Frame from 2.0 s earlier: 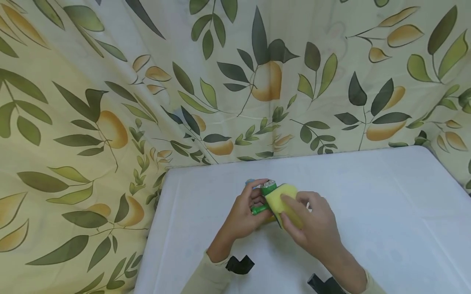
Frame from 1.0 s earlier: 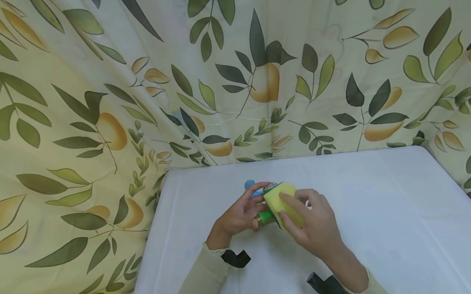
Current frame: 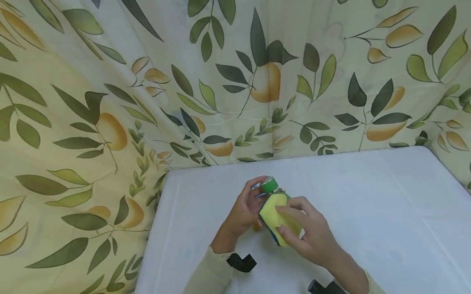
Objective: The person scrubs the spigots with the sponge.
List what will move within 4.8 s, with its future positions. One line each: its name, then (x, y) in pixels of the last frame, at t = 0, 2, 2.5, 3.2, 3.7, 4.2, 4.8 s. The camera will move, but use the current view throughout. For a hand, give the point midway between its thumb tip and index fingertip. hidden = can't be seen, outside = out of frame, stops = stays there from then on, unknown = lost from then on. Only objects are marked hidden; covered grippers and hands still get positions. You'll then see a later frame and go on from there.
green spigot: (269, 189) (265, 191) (269, 188) (269, 185) (270, 192) (272, 196) (278, 209)
yellow sponge with green scouring side: (277, 217) hidden (288, 206) (285, 204) (305, 189) (292, 202) (299, 194)
left hand: (272, 197) (265, 188) (268, 189) (270, 192) (267, 193) (274, 194) (289, 212)

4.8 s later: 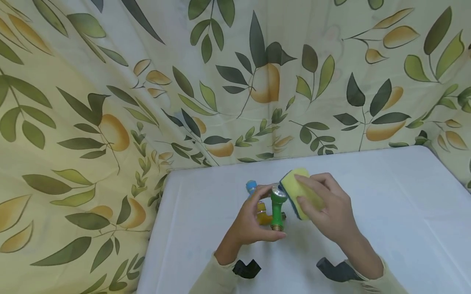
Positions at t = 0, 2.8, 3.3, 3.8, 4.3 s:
green spigot: (277, 208) (265, 198) (273, 204) (277, 205) (265, 197)
yellow sponge with green scouring side: (298, 193) (290, 191) (285, 187) (291, 186) (297, 192)
left hand: (289, 210) (277, 198) (282, 205) (285, 209) (271, 196)
right hand: (305, 192) (297, 194) (292, 187) (295, 185) (305, 186)

